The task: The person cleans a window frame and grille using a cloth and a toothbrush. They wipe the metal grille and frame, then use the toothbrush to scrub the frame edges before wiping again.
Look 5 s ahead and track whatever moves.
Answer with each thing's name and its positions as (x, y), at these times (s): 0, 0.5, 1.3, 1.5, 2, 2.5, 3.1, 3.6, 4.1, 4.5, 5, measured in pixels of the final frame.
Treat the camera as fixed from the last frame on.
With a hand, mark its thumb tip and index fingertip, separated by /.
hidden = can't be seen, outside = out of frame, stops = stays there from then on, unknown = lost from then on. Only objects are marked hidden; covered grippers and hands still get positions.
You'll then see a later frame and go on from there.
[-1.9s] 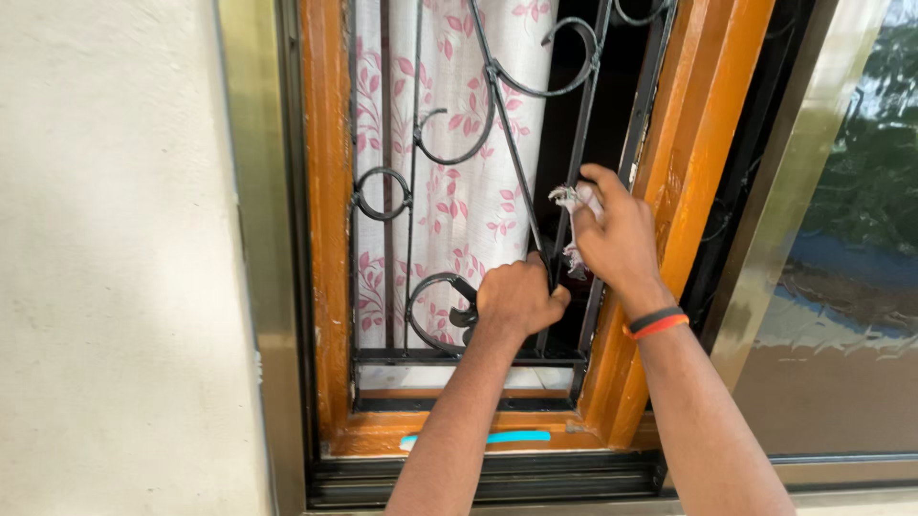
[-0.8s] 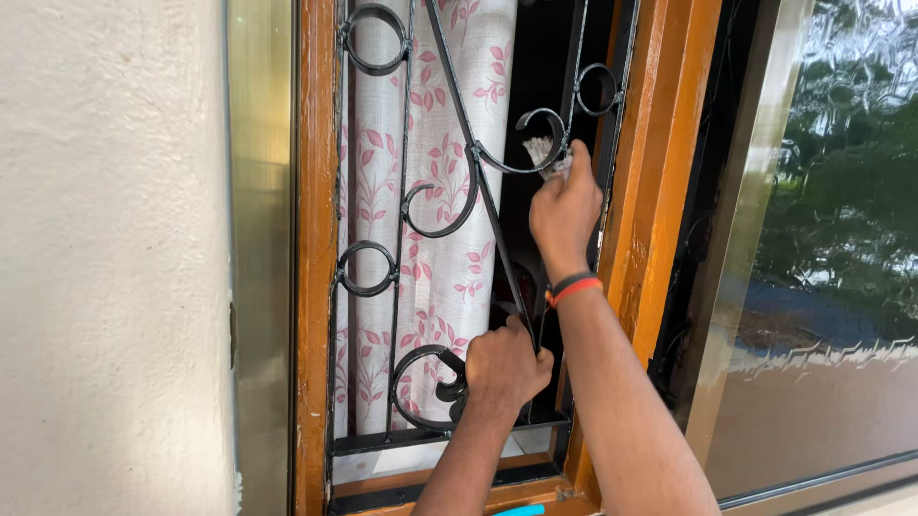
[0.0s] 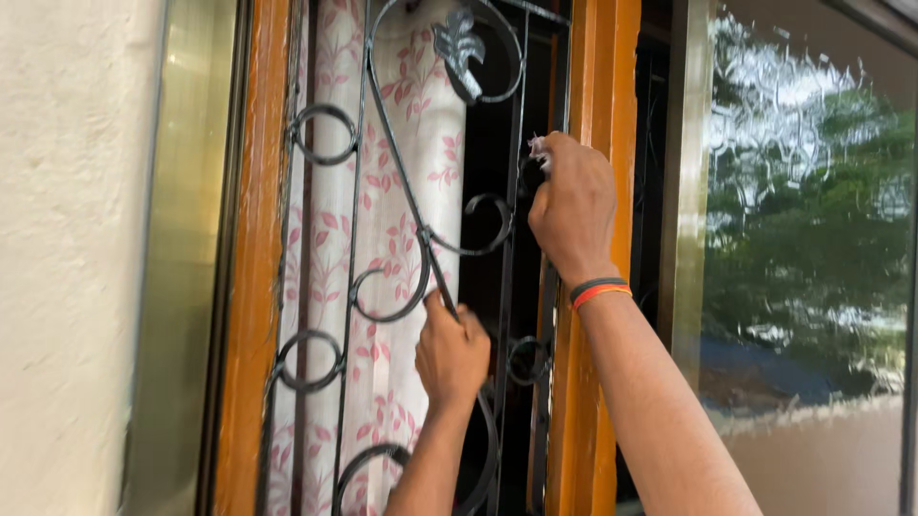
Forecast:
small white and pink cloth rag: (539, 152) (557, 181) (552, 291) (557, 206) (553, 212) (563, 259) (569, 347) (563, 385) (556, 425) (550, 460) (498, 425)
left hand: (462, 308)/(437, 289) (470, 304)/(461, 285) (492, 300)/(480, 282) (492, 305)/(481, 286) (493, 307)/(481, 284) (497, 315)/(484, 295) (488, 323)/(477, 307) (484, 320)/(472, 305) (477, 323)/(465, 306) (469, 323)/(458, 306) (458, 329)/(447, 313)
right hand: (554, 182)/(546, 147) (567, 224)/(553, 194) (589, 321)/(552, 307) (586, 236)/(560, 214) (585, 254)/(556, 230) (591, 300)/(569, 277) (587, 397)/(566, 376) (561, 439)/(544, 410) (562, 500)/(533, 474) (531, 461)/(542, 454) (510, 408)/(492, 392)

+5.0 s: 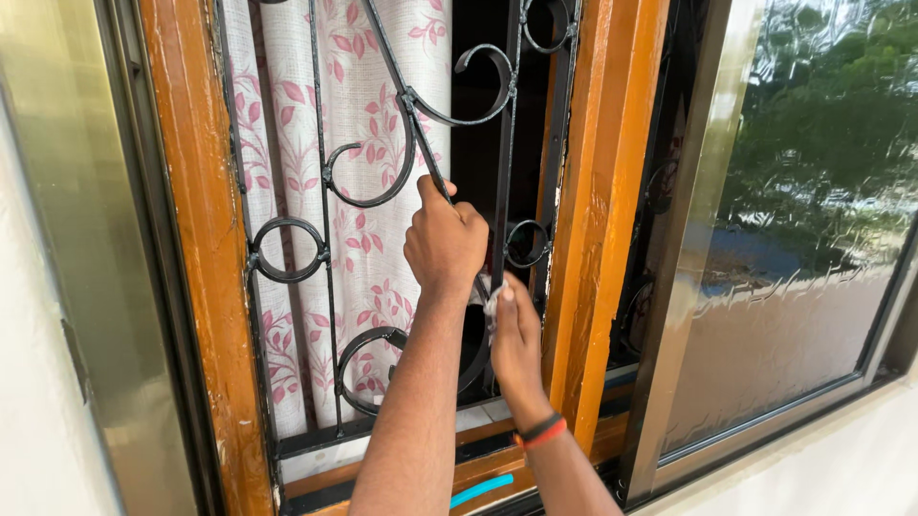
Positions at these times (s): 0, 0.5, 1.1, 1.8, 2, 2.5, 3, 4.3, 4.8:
small white and pink cloth rag: (493, 305) (478, 299) (475, 346) (475, 383) (494, 375) (477, 402) (462, 420) (458, 444) (460, 419)
left hand: (456, 207)/(445, 188) (451, 212)/(440, 195) (453, 217)/(442, 201) (450, 213)/(439, 198) (447, 217)/(437, 201) (443, 216)/(434, 200) (441, 217)/(430, 201) stops
right hand: (506, 290)/(491, 273) (498, 291)/(473, 296) (505, 313)/(468, 332) (489, 376)/(492, 365) (504, 380)/(508, 340) (484, 417)/(483, 390) (478, 443)/(458, 396) (466, 450)/(448, 427) (483, 434)/(469, 418)

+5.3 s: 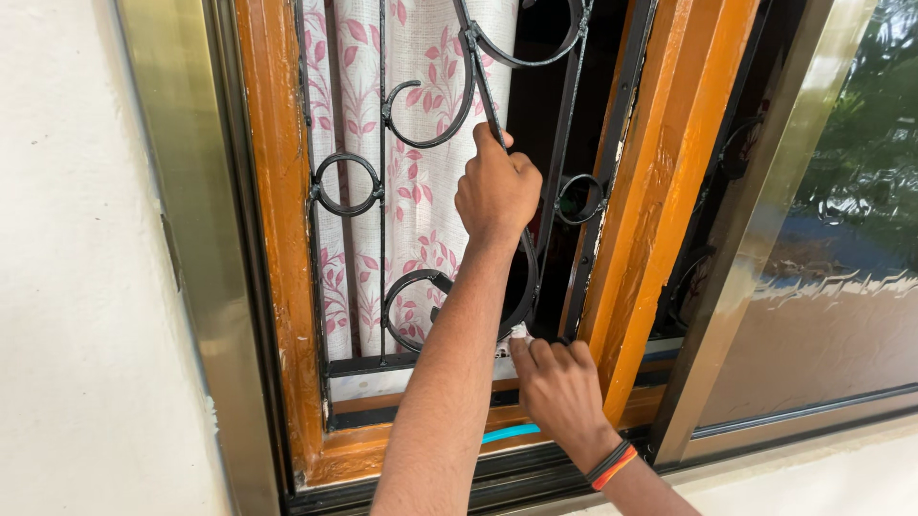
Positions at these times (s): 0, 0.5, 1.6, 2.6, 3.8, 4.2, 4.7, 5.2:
small white and pink cloth rag: (515, 335) (515, 339) (525, 333) (521, 324) (525, 311) (525, 319) (522, 330) (573, 300)
left hand: (512, 162)/(501, 142) (514, 164)/(503, 148) (518, 158)/(508, 144) (548, 231)/(536, 245) (513, 284)/(516, 277) (513, 294)/(518, 287) (508, 304)/(508, 300) (506, 245)/(501, 230)
right hand: (534, 367)/(521, 339) (532, 366)/(519, 332) (536, 364)/(524, 331) (536, 361)/(530, 328) (541, 309)/(544, 314) (552, 304)/(554, 311) (548, 317)/(553, 321) (598, 266)/(593, 266)

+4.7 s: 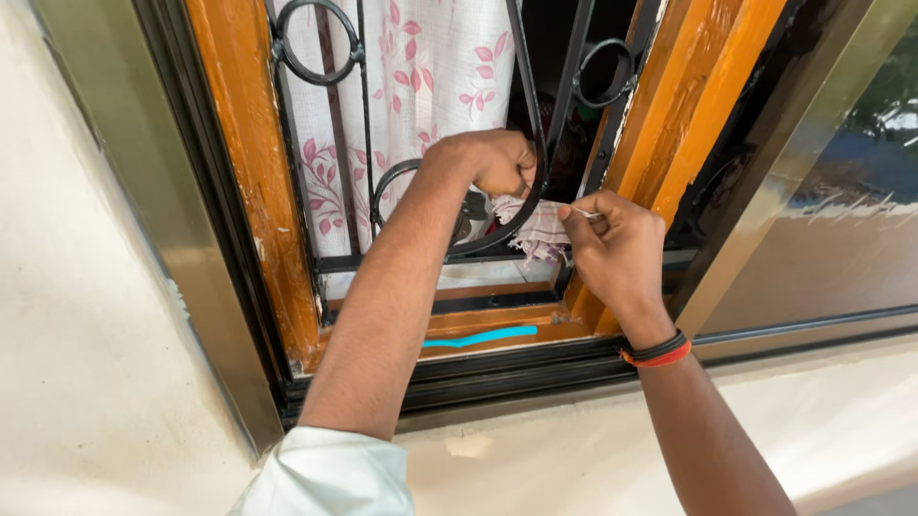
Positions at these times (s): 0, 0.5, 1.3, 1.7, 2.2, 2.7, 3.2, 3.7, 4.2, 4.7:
small white and pink cloth rag: (535, 225) (598, 183) outside hidden hidden outside outside outside hidden outside
left hand: (521, 199)/(521, 195) (525, 116)/(520, 98) outside outside outside outside outside outside outside outside
right hand: (567, 207)/(571, 213) (634, 140)/(628, 141) outside unknown

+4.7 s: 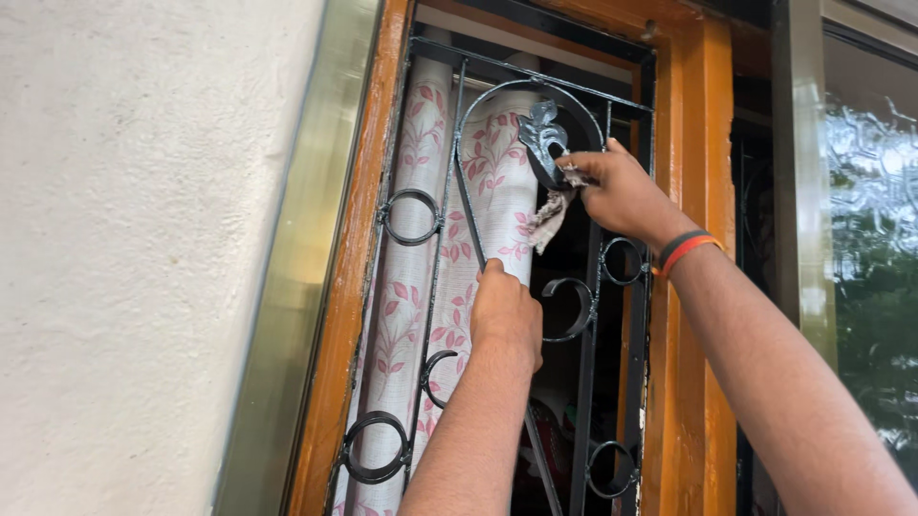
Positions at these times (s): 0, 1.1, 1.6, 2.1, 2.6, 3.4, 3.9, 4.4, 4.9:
small white and pink cloth rag: (556, 204) (588, 93) (615, 106) (607, 100) (597, 92) (581, 123) (600, 105) (581, 85) (589, 90)
left hand: (522, 350)/(507, 325) (525, 354)/(504, 339) (525, 354)/(501, 345) (527, 355)/(505, 344) (531, 363)/(508, 352) (527, 364)/(501, 349) (527, 354)/(503, 345) stops
right hand: (592, 192)/(552, 168) (588, 139)/(615, 65) (619, 138)/(636, 78) (604, 111)/(606, 95) (586, 112)/(619, 70) (604, 131)/(595, 99) (616, 125)/(615, 109) (566, 120)/(583, 102) (592, 106)/(616, 63)

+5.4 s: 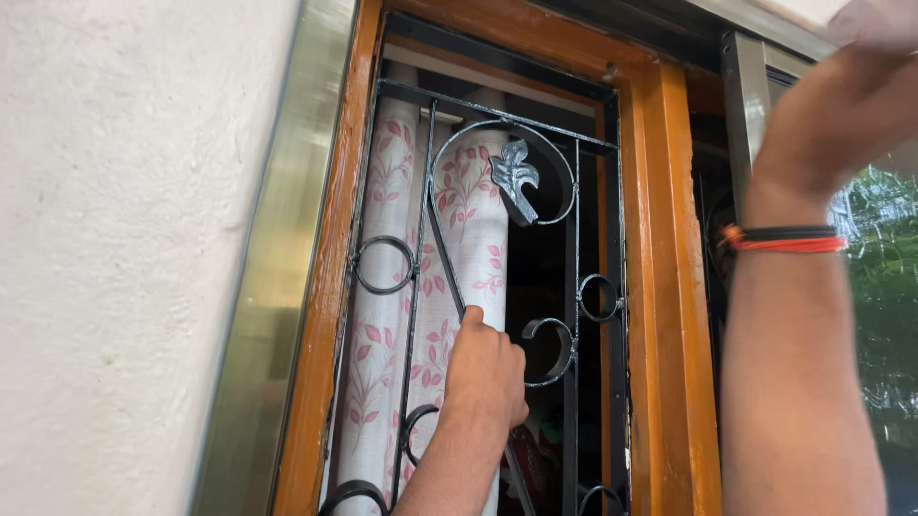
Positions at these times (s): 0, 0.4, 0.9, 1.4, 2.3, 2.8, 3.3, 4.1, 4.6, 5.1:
small white and pink cloth rag: (868, 20) (550, 142) (435, 90) (424, 115) (431, 117) (421, 119) (444, 104) (423, 117) (425, 129) (429, 123)
left hand: (510, 394)/(486, 385) (505, 398)/(482, 380) (506, 386)/(492, 376) (505, 376)/(492, 368) (502, 404)/(489, 381) (498, 400)/(481, 382) (495, 399)/(470, 392) (499, 403)/(481, 381) (504, 410)/(490, 383) (495, 408)/(466, 397)
right hand: (859, 41)/(853, 16) (582, 144)/(581, 136) (450, 130)/(430, 84) (454, 114)/(456, 111) (444, 129)/(442, 88) (437, 146)/(434, 102) (458, 116)/(470, 113) (421, 143)/(436, 123) (452, 150)/(443, 89) (456, 127)/(437, 106)

